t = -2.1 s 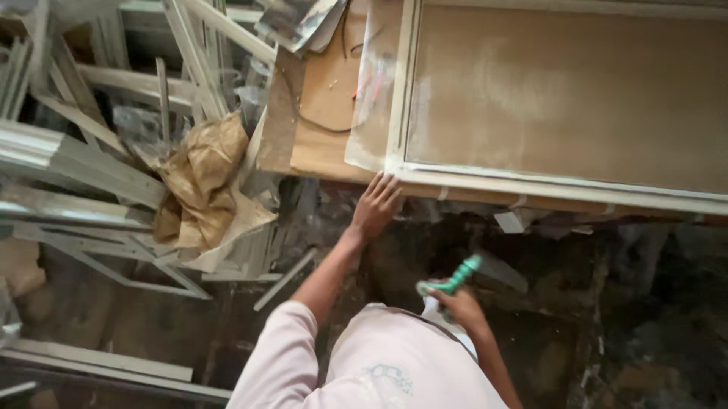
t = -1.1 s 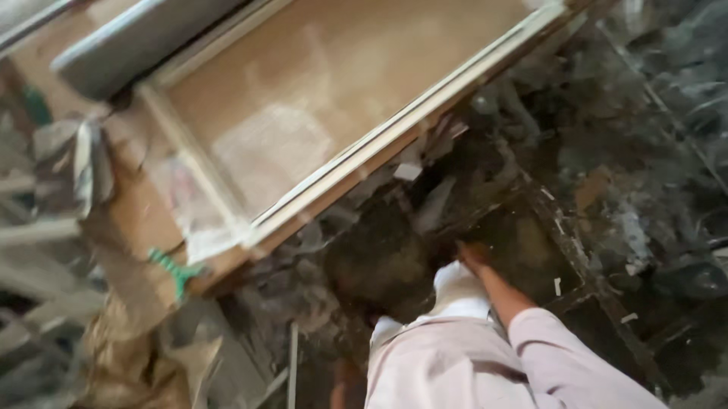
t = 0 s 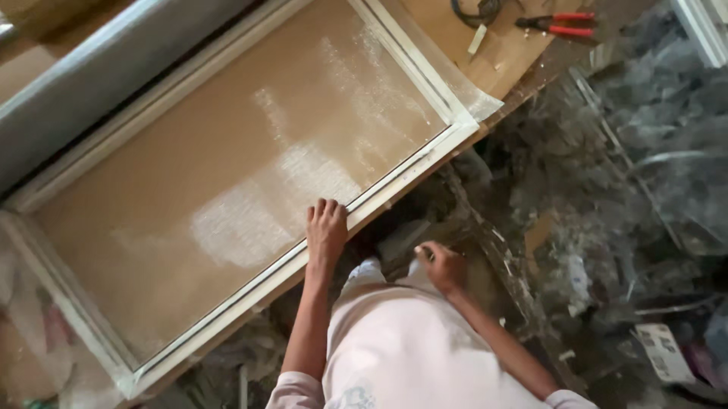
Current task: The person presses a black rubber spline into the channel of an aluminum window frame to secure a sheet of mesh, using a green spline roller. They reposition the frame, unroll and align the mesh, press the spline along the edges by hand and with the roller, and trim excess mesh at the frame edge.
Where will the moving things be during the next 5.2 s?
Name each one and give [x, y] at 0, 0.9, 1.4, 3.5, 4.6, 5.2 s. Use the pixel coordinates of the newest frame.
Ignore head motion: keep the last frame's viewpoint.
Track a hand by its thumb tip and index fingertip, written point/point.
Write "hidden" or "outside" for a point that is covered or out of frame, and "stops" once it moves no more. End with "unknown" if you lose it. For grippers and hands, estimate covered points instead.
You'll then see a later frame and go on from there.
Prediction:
utility knife blade: [478, 39] [469, 51] [468, 57] [484, 48] hidden hidden
left hand: [345, 215]/[345, 211] [353, 231]/[347, 232] [404, 230]/[396, 225] [439, 342]/[439, 344] outside [176, 346]/[142, 350]
right hand: [413, 246]/[418, 243] [477, 56]/[464, 40] [474, 62]/[469, 48] [481, 44]/[486, 36] [433, 75]/[438, 78] [242, 259]/[248, 261]

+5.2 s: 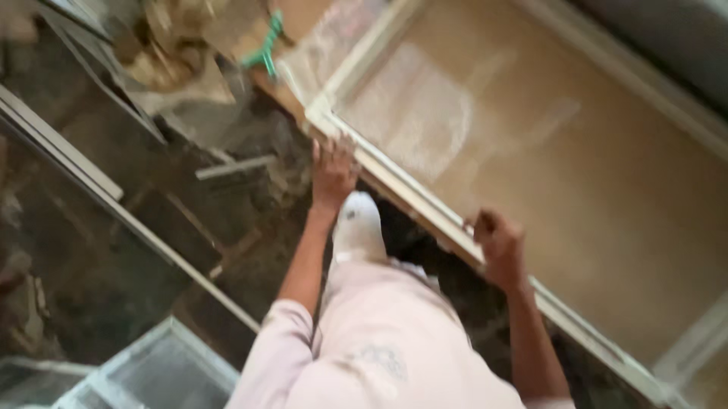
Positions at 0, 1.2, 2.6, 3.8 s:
roll of grey mesh: [671, 45] [671, 45] outside outside
left hand: [362, 160]/[356, 132] outside [402, 2]/outside [427, 11]/outside
right hand: [477, 217]/[473, 219] outside outside outside

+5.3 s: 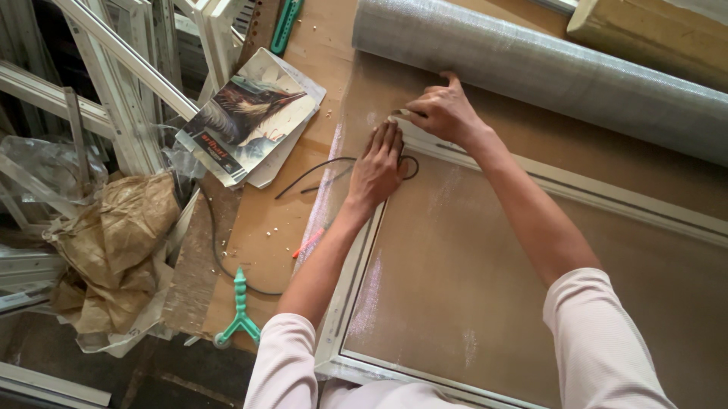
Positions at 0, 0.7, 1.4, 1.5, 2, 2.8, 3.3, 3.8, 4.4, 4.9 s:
left hand: [404, 160]/[397, 128] [405, 163]/[389, 121] [407, 161]/[391, 113] [406, 161]/[390, 113] [408, 161]/[390, 112] [463, 114]/[419, 92] [463, 111]/[409, 97] [464, 107]/[410, 96] [464, 108]/[409, 95] [499, 105]/[441, 101]
right hand: [407, 113]/[407, 109] [408, 116]/[414, 123] [418, 124]/[421, 129] [420, 126]/[425, 130] [491, 150]/[496, 156] [493, 139]/[494, 144] [485, 141]/[483, 145] [509, 146]/[506, 153] [612, 185]/[613, 186] [663, 200]/[665, 204]

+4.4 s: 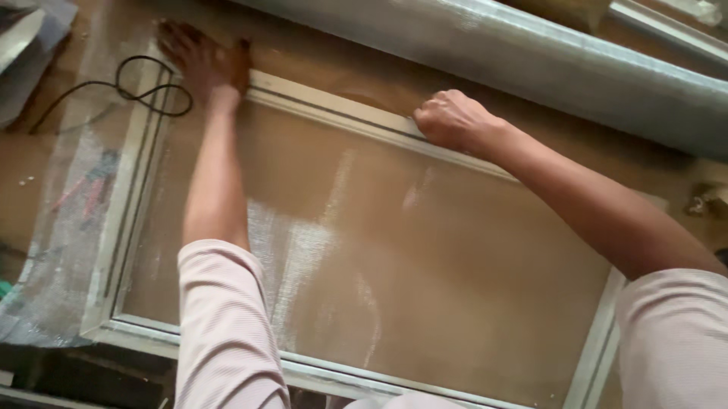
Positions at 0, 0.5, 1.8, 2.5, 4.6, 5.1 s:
left hand: [246, 29]/[175, 11] [264, 19]/[188, 12] [463, 92]/[407, 67] [455, 95]/[402, 68] [101, 353]/[108, 335] [89, 369]/[100, 349]
right hand: [431, 125]/[436, 127] [493, 144]/[498, 149] [628, 198]/[631, 197] [711, 227]/[713, 224] unknown

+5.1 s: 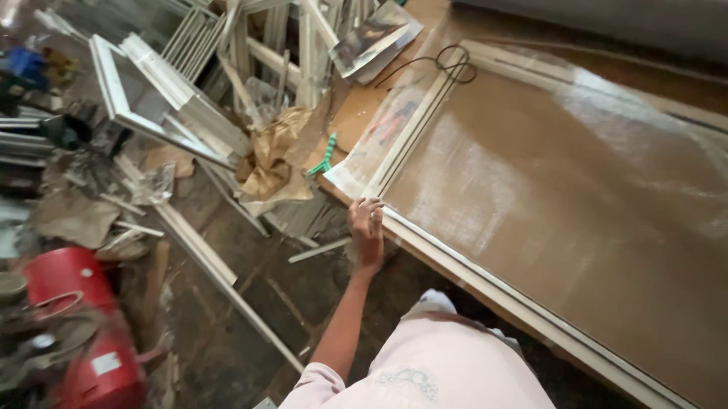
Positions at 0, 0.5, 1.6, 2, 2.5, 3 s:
utility knife blade: hidden hidden [490, 266] [495, 284] [500, 285] [502, 279]
left hand: [377, 210]/[381, 206] [387, 208]/[390, 202] [411, 257]/[417, 247] [416, 263]/[423, 257] [420, 265]/[426, 259] [422, 259]/[427, 258]

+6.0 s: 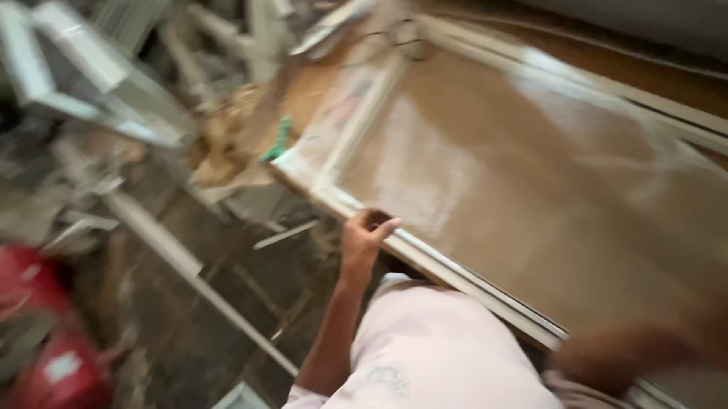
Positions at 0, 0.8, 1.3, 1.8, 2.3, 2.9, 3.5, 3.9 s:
utility knife blade: hidden [609, 218] [589, 190] [499, 73] hidden hidden hidden hidden
translucent mesh sheet: [535, 199] [535, 199] [535, 199] [535, 199] [512, 182] [514, 194] [511, 196] [519, 205]
left hand: [399, 222]/[395, 220] [486, 217]/[492, 212] [468, 200]/[473, 197] [432, 112]/[429, 112] [452, 55]/[457, 16] [456, 53]/[461, 30] [458, 55]/[466, 27] [469, 58]/[463, 52]

